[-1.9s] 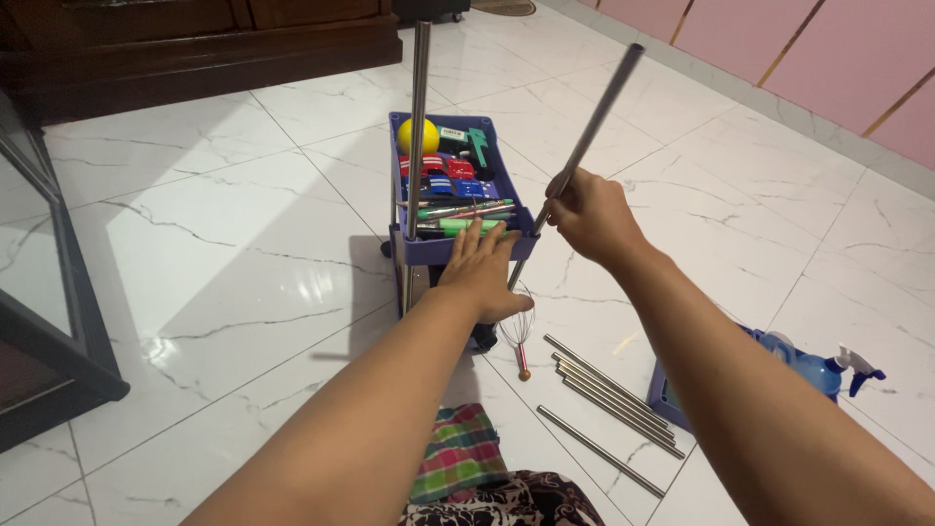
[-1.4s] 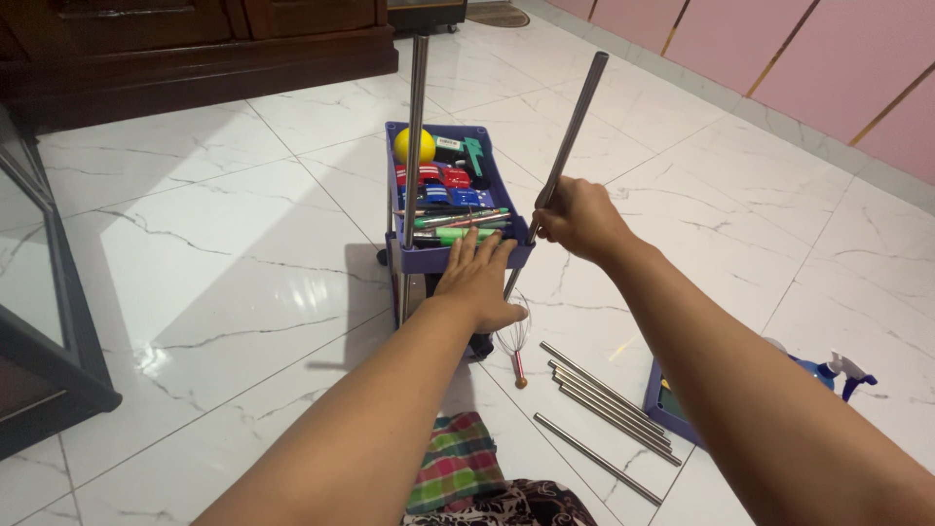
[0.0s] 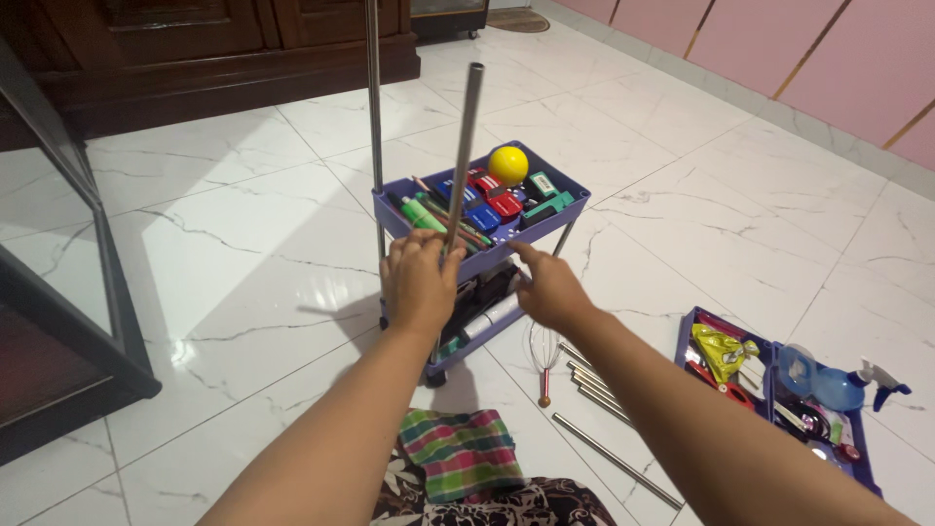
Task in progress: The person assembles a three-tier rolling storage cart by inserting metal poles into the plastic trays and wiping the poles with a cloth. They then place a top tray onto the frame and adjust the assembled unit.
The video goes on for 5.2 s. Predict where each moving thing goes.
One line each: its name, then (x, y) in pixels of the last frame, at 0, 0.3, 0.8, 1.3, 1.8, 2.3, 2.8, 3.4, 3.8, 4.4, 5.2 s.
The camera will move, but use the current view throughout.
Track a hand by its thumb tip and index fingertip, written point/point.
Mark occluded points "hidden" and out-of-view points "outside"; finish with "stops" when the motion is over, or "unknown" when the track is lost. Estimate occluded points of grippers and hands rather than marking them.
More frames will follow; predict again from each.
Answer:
purple rolling storage cart: (479, 241) (458, 245) (429, 248) (433, 238) (433, 249) stops
metal pole: (463, 161) (378, 136) (296, 137) stops
metal pole: (617, 460) (617, 460) (622, 432) (624, 423) (553, 358) (464, 363) (392, 344) (379, 439) hidden hidden hidden
colorful plaid cloth: (459, 450) (459, 450) (459, 450) (459, 450) (459, 450) (459, 450) (432, 463) (497, 397) (507, 385) (525, 449) (529, 440)
left hand: (460, 252)/(455, 246) (388, 236)/(385, 231) (461, 247)/(370, 266) (498, 241)/(423, 267) (510, 362)/(467, 363) (417, 342)/(426, 349) (346, 336)/(343, 327) (329, 346)/(341, 346) (436, 306)/(454, 326) (294, 227)/(348, 235) (490, 391)/(499, 378)
right hand: (520, 282)/(511, 243) (498, 337)/(492, 293) (546, 392)/(541, 367) (618, 450)/(611, 432) (547, 403)/(548, 398) (470, 480)/(463, 432) (467, 503)/(456, 463) (537, 387)/(530, 386) (469, 386)/(485, 342) (539, 416)/(540, 372) (504, 451)/(522, 370)

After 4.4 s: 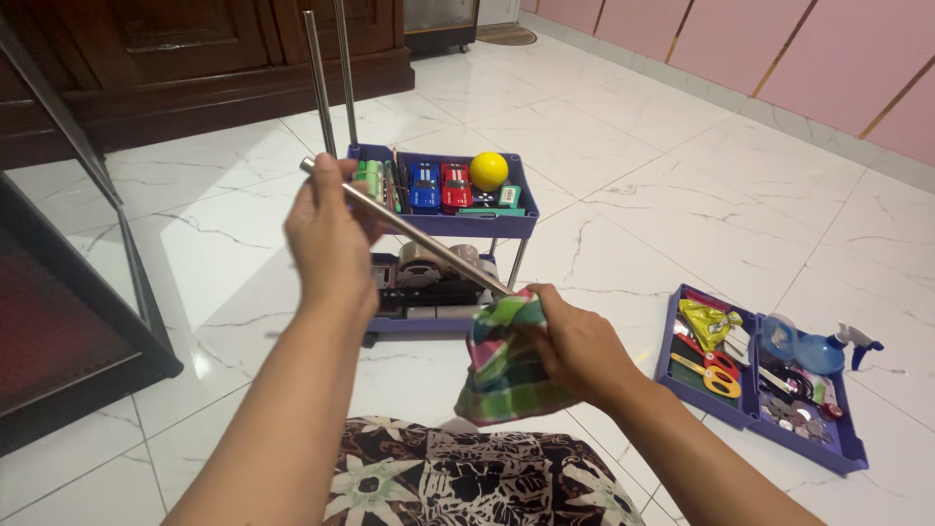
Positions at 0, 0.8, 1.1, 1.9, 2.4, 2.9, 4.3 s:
metal pole: (409, 231) (531, 279) (491, 311) (427, 331) (440, 278) (563, 240) (557, 131)
colorful plaid cloth: (514, 358) (511, 330) (517, 341) (512, 366) (466, 421) (454, 397) (454, 397)
left hand: (331, 161)/(369, 175) (484, 307)/(491, 302) (486, 326)/(494, 325) (417, 337)/(418, 329) (424, 287)/(429, 279) (490, 241)/(477, 241) (445, 268)/(458, 211)
right hand: (525, 330)/(526, 296) (495, 344)/(505, 271) (506, 321)/(512, 302) (498, 332)/(499, 319) (471, 367)/(474, 345) (556, 235)/(549, 242) (541, 152)/(549, 150)

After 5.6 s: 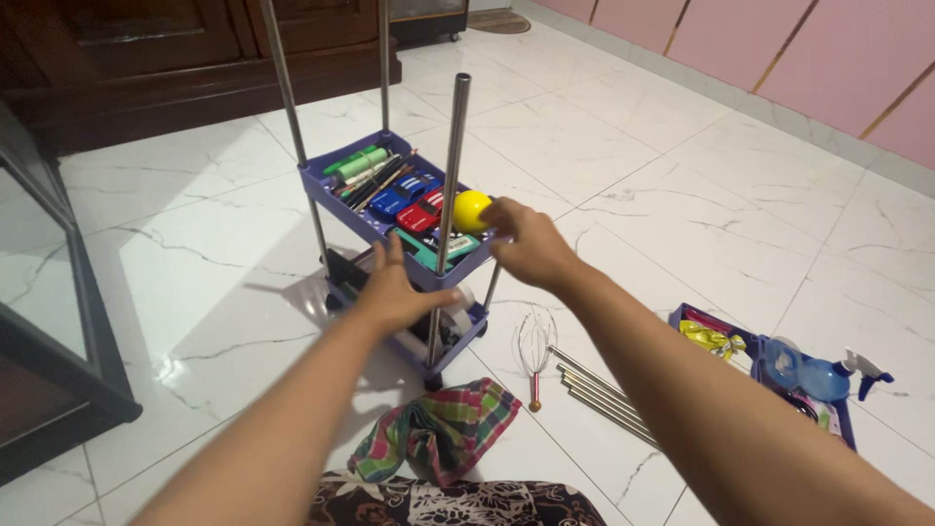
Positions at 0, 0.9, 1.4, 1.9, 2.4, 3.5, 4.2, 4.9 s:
metal pole: (614, 419) (614, 419) (614, 419) (614, 419) (629, 404) (540, 384) (411, 372) (450, 378)
colorful plaid cloth: (435, 430) (435, 430) (435, 430) (435, 430) (435, 430) (435, 430) (450, 438) (473, 372)
left hand: (457, 298)/(382, 232) (389, 261)/(340, 266) (383, 261)/(339, 257) (338, 277)/(345, 286) (477, 368)/(477, 378) (517, 425)/(515, 435) (394, 412)/(391, 403) (449, 392)/(450, 385)
right hand: (497, 248)/(485, 221) (438, 296)/(423, 265) (449, 340)/(421, 302) (529, 359)/(517, 326) (613, 415)/(610, 397) (528, 427)/(531, 413) (446, 469)/(450, 454) (447, 411)/(457, 370)

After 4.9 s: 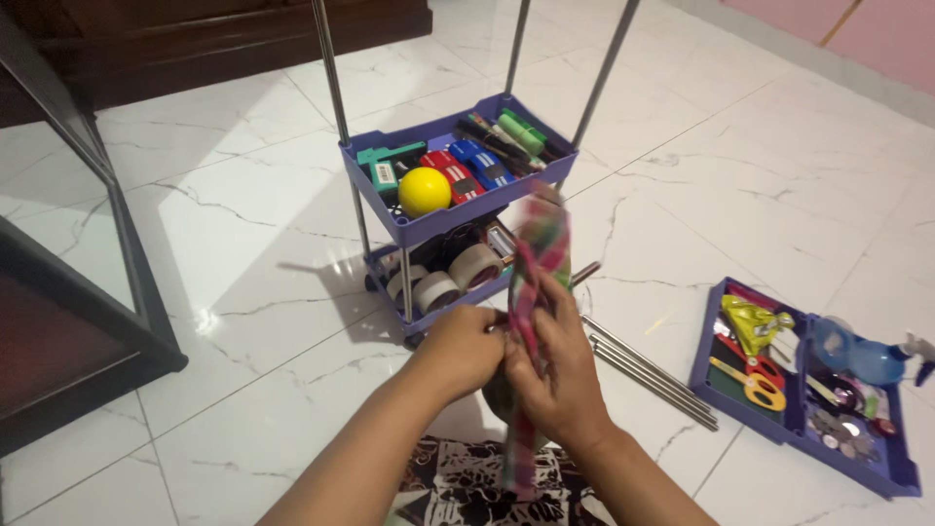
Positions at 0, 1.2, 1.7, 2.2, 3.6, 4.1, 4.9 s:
metal pole: (526, 311) (687, 418) (702, 269) (434, 481) outside outside hidden
colorful plaid cloth: (535, 314) (739, 309) (611, 354) (549, 397) (599, 400) (591, 396) (554, 397)
left hand: (505, 335)/(503, 329) (561, 357)/(550, 346) (575, 377)/(591, 344) (345, 231)/(419, 276) (130, 271)/(290, 315) outside/(159, 312) (123, 242)/(270, 287)
right hand: (509, 350)/(518, 312) (843, 242)/(823, 245) (662, 235)/(639, 246) (483, 376)/(479, 333) (512, 389)/(521, 361) (519, 385)/(516, 361) (497, 393)/(499, 371)

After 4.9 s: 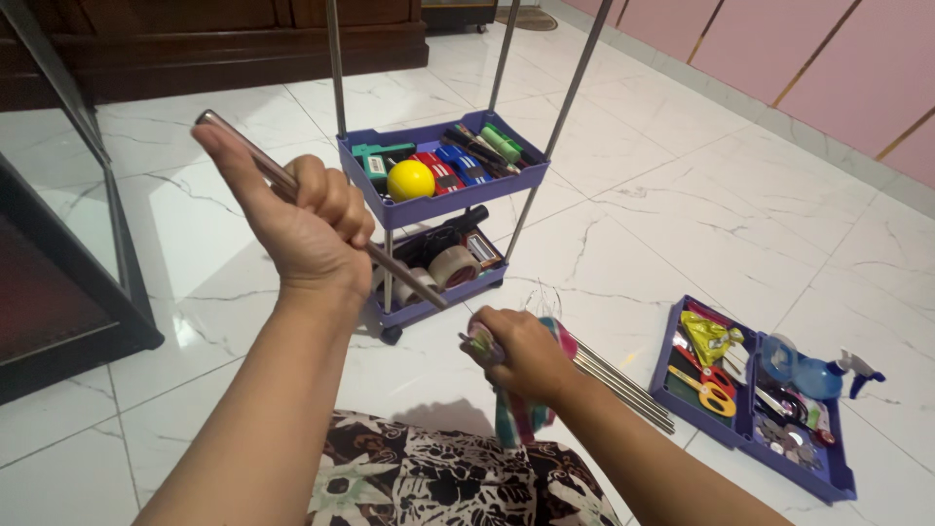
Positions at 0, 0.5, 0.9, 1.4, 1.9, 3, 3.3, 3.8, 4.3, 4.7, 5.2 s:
metal pole: (324, 209) (400, 234) (455, 236) (491, 124) (460, 124) (407, 109) (400, 100) (404, 103) (422, 125) stops
colorful plaid cloth: (519, 377) (463, 393) stops
left hand: (209, 145)/(295, 212) (350, 173)/(389, 244) (384, 181)/(401, 176) (401, 224)/(396, 200) (399, 226)/(396, 204) (406, 213)/(398, 209) (397, 197)/(391, 189) (395, 201)/(398, 196) (444, 253)/(408, 202) (531, 295)/(507, 243) (620, 369)/(613, 332)
right hand: (467, 354)/(470, 335) (429, 325)/(425, 297) (445, 300)/(450, 297) (435, 174)/(437, 172) (418, 180)/(422, 178) (397, 186)/(405, 181) (398, 174)/(404, 172) (409, 184)/(411, 165) (456, 210)/(456, 187) (540, 256)/(538, 237) (623, 342)/(619, 335)

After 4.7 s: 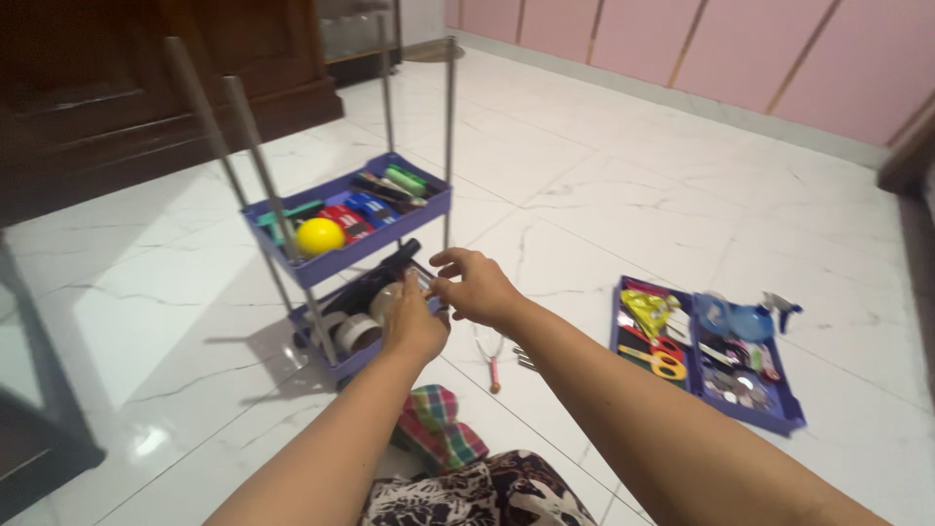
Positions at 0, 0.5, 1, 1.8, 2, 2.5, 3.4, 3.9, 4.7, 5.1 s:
purple tray with scissors and yellow packet: (652, 336) (652, 336) (652, 336) (662, 334) (654, 335) (656, 335) (648, 345) (587, 316) (405, 64) (405, 76)
left hand: (445, 319)/(412, 273) (551, 368)/(540, 333) (578, 383)/(569, 356) (535, 384)/(529, 373) (532, 386)/(527, 376) (533, 387)/(527, 379) (569, 342)/(548, 341) (416, 224)/(450, 265) (141, 17)/(232, 73) (247, 158)/(283, 197)
right hand: (436, 282)/(435, 263) (546, 341)/(545, 335) (632, 391)/(629, 391) (656, 388)/(648, 390) (656, 385)/(649, 385) (663, 386)/(656, 384) (705, 432)/(687, 414) (720, 362)/(689, 342) (538, 63)/(527, 80) (510, 51)/(497, 67)

